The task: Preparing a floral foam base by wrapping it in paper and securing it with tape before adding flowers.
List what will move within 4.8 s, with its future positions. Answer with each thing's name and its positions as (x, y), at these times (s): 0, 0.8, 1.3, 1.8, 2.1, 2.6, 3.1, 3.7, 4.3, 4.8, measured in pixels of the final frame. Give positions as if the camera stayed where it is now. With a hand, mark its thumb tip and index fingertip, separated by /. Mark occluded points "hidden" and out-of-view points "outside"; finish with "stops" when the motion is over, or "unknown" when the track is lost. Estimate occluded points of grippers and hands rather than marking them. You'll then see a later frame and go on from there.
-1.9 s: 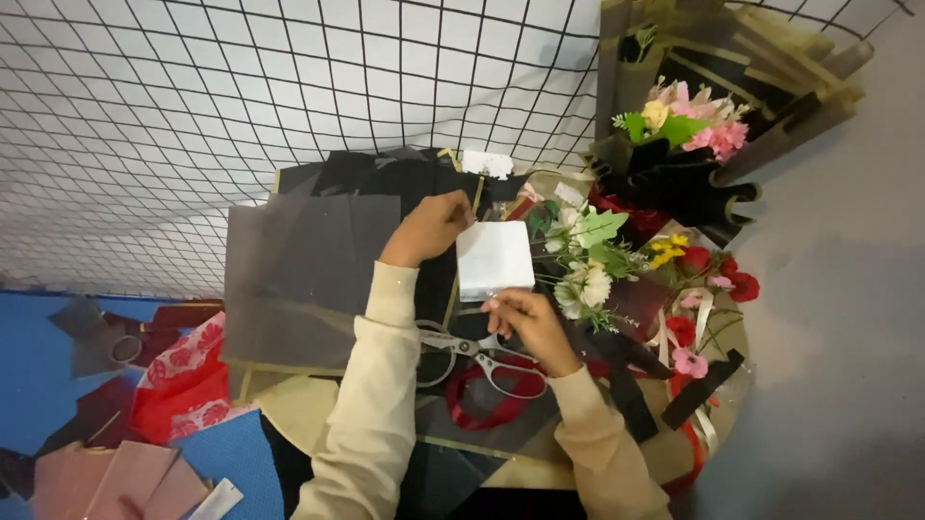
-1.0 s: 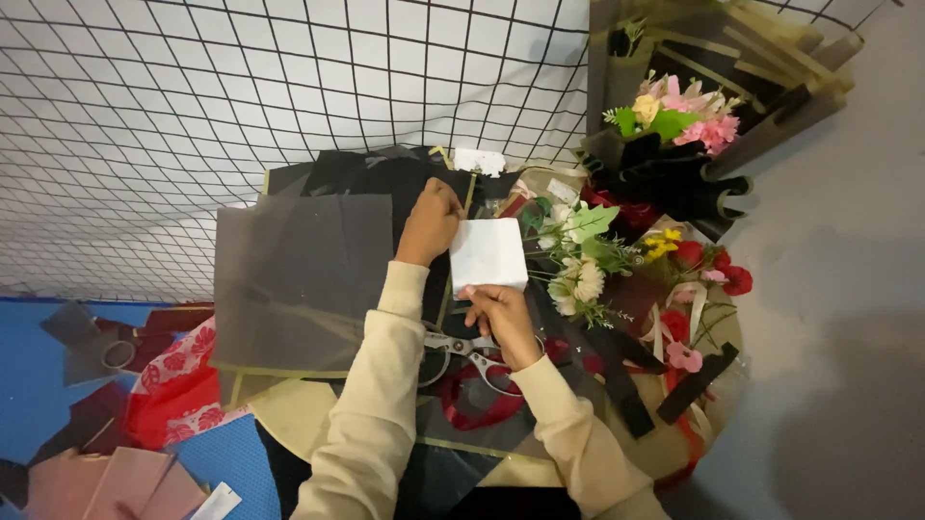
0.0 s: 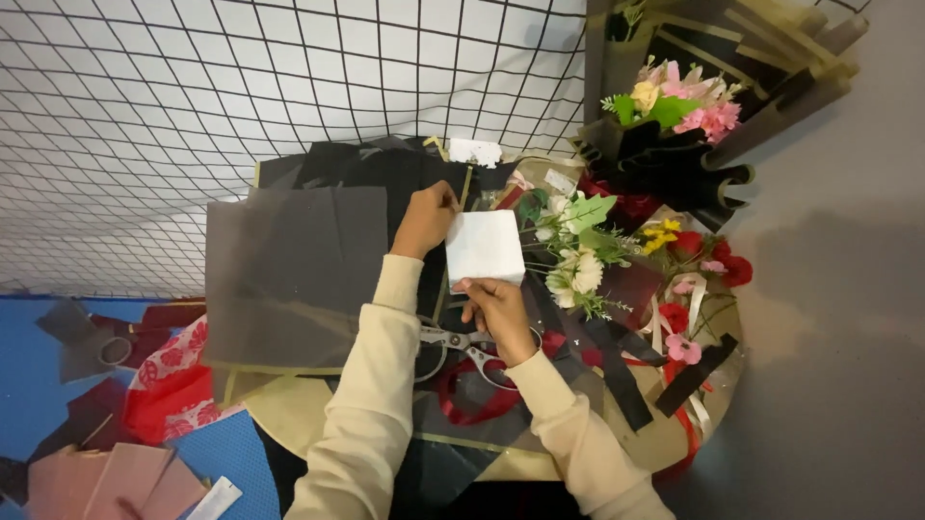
silver scissors: (465, 344) (465, 344) (465, 344) (465, 344) (465, 344) (465, 344) (465, 344) (465, 344) (484, 346) (593, 274)
roll of clear tape: (426, 351) (426, 351) (426, 351) (426, 351) (426, 351) (426, 351) (426, 351) (426, 351) (419, 343) (502, 245)
left hand: (450, 209)/(455, 206) (454, 214)/(455, 214) (460, 213)/(456, 217) (458, 216)/(456, 220) (459, 216)/(455, 218) (463, 214)/(464, 213) (467, 229)/(465, 219) (464, 282)/(457, 195) (420, 309)/(417, 304) (495, 246)/(501, 212)
right hand: (466, 282)/(456, 285) (464, 285)/(456, 288) (466, 285)/(457, 289) (463, 289)/(458, 300) (467, 293)/(463, 308) (466, 292)/(463, 308) (463, 294)/(462, 310) (463, 293)/(460, 310) (515, 370)/(504, 335) (535, 280)/(579, 236)

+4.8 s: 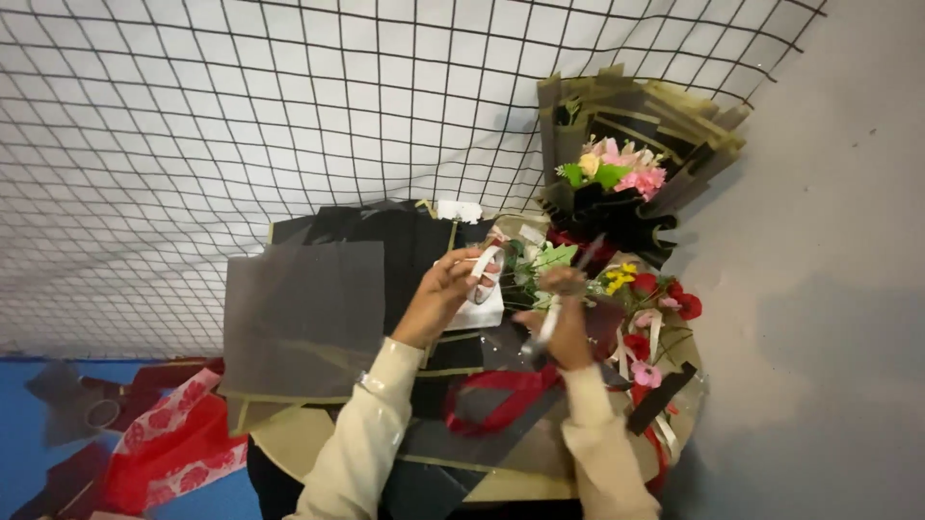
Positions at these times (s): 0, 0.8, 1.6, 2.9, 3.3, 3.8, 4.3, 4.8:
silver scissors: (561, 300) (512, 331) (517, 334) (505, 332) (523, 332) (529, 324) stops
roll of clear tape: (483, 273) (510, 289) (510, 288) (496, 297) (508, 292) stops
left hand: (478, 278)/(483, 251) (500, 305)/(515, 290) (501, 303)/(517, 287) (490, 309)/(505, 302) (495, 317)/(515, 284) (495, 311)/(515, 291) (490, 312)/(513, 291) (495, 317)/(514, 287)
right hand: (514, 309)/(547, 269) (485, 317)/(530, 267) (487, 318)/(524, 295) (482, 323)/(506, 307) (489, 322)/(525, 300) (484, 326)/(517, 302) (485, 320)/(523, 299) (490, 316)/(524, 294)

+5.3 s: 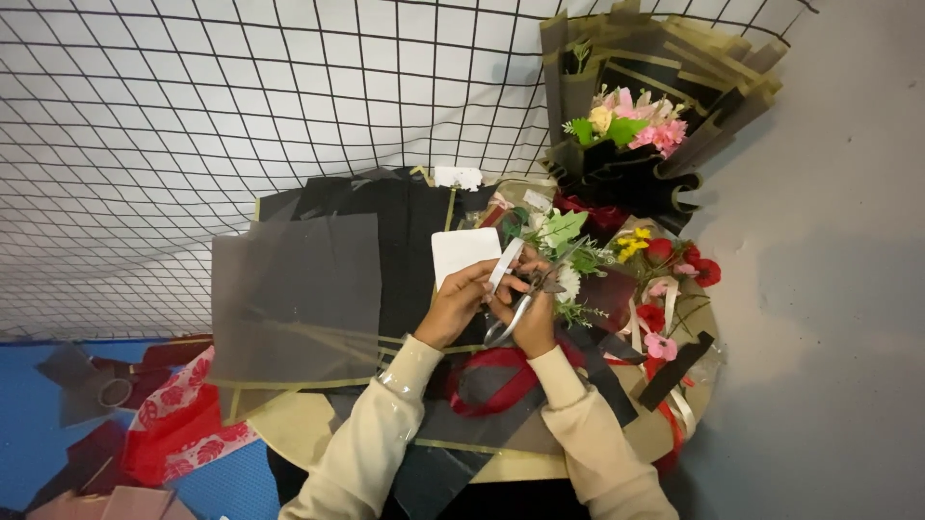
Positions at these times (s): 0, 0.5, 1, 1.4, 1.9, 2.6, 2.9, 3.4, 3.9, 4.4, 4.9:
silver scissors: (529, 295) (540, 286) (548, 290) (546, 307) (558, 285) (544, 290) (542, 288) (512, 321) (494, 343) (479, 340) (450, 347)
roll of clear tape: (504, 267) (516, 262) (506, 281) (508, 291) (514, 281) (485, 301) (489, 311) (450, 327) (421, 317) (407, 342) (399, 338)
left hand: (489, 285)/(508, 261) (495, 275)/(497, 265) (474, 276)/(481, 277) (480, 297)/(494, 293) (482, 273)/(497, 281) (502, 259)/(508, 210) (507, 254)/(500, 215) (459, 244)/(462, 217) (443, 239)/(444, 238) (443, 238)/(447, 223) (449, 235)/(445, 209)
right hand: (484, 292)/(525, 268) (493, 282)/(537, 268) (506, 274)/(541, 266) (511, 273)/(543, 281) (525, 274)/(559, 264) (495, 284)/(529, 276) (502, 291)/(524, 282) (480, 341)/(494, 275) (478, 390)/(498, 343) (486, 378)/(479, 338) (455, 320)/(449, 302)

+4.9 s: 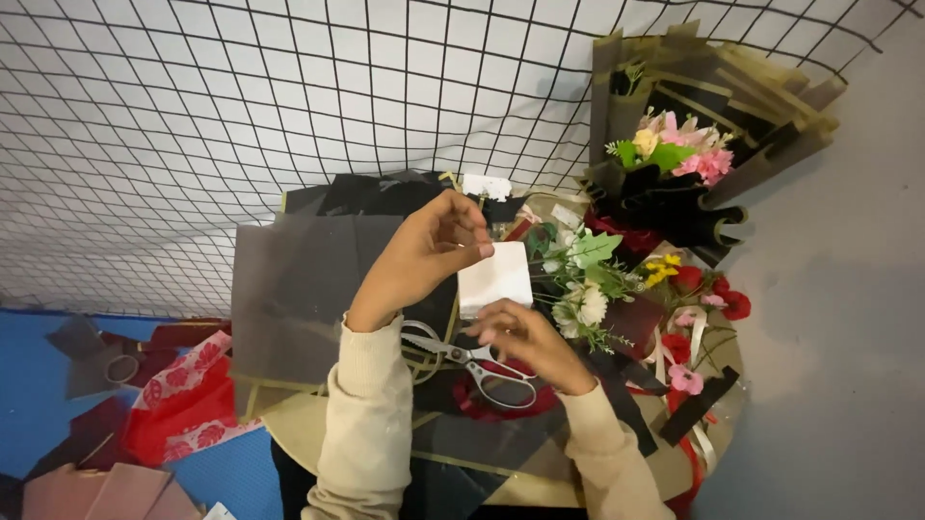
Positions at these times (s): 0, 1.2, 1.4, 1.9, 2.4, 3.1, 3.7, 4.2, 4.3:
left hand: (489, 252)/(486, 225) (471, 228)/(458, 222) (473, 232)/(459, 225) (470, 234)/(457, 225) (469, 237)/(455, 228) stops
right hand: (480, 335)/(474, 316) (472, 312)/(468, 324) (471, 313)/(467, 325) (471, 313)/(466, 323) (471, 317)/(467, 326) (453, 316)/(463, 275) (465, 311)/(456, 296) stops

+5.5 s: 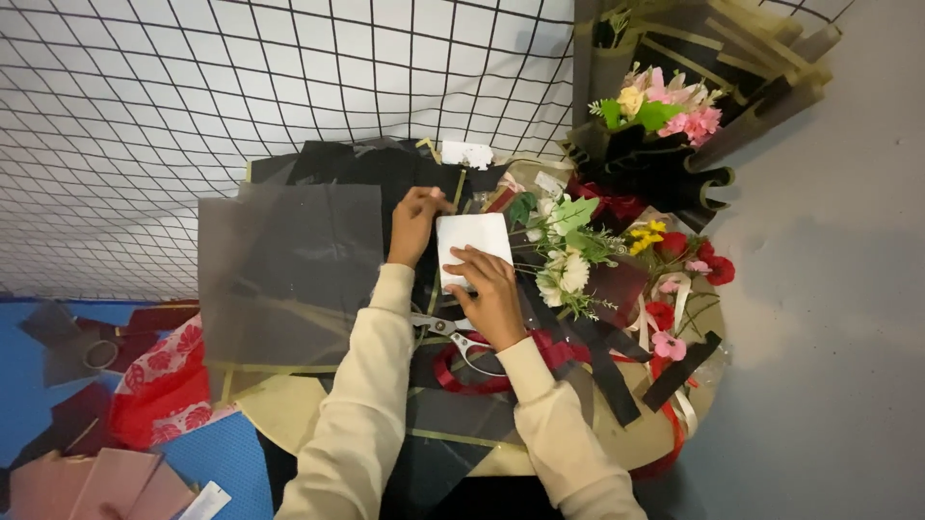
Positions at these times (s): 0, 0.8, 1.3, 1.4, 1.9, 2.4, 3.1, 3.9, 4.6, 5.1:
silver scissors: (451, 331) (451, 331) (485, 340) (539, 318) (542, 279) (547, 288) (544, 298) (543, 304) (514, 317) (537, 316)
roll of clear tape: hidden (392, 328) (418, 296) (452, 272) (510, 241) (514, 254) (518, 254) (518, 260) (511, 268) (522, 262)
left hand: (439, 189)/(454, 205) (424, 239)/(400, 258) (431, 285)/(429, 278) (446, 243)/(454, 249) (501, 268)/(502, 210) (498, 268)/(517, 249) (511, 284)/(531, 275) (505, 291)/(538, 253) (508, 279)/(524, 278) (508, 284)/(521, 288)
right hand: (446, 287)/(443, 271) (469, 328)/(471, 305) (508, 362)/(511, 317) (534, 321)/(553, 290) (491, 284)/(536, 216) (531, 263)/(524, 223) (541, 249)/(521, 220) (576, 238)/(535, 250) (494, 295)/(531, 230) (561, 262)/(530, 267)

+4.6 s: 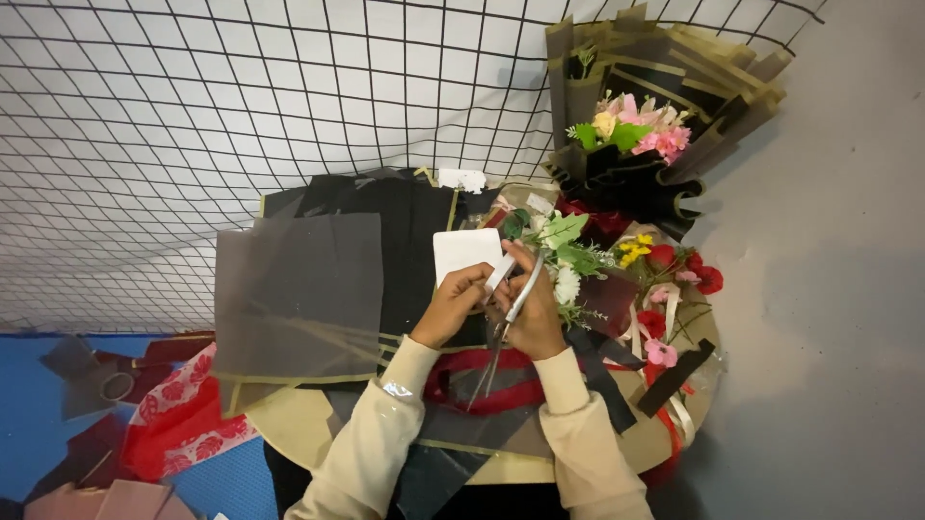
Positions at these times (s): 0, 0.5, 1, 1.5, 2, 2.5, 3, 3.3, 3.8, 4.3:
silver scissors: (504, 325) (526, 323) (504, 325) (520, 322) (541, 312) (507, 322) (535, 321) (520, 326) (528, 327) (507, 332)
right hand: (486, 306)/(517, 244) (546, 272)/(519, 279) (490, 290)/(507, 291) (546, 268)/(521, 250) (530, 280)/(520, 272) (489, 291)/(514, 295) (544, 269)/(525, 239) (556, 272)/(529, 238) (544, 270)/(520, 263) (495, 288)/(510, 295)

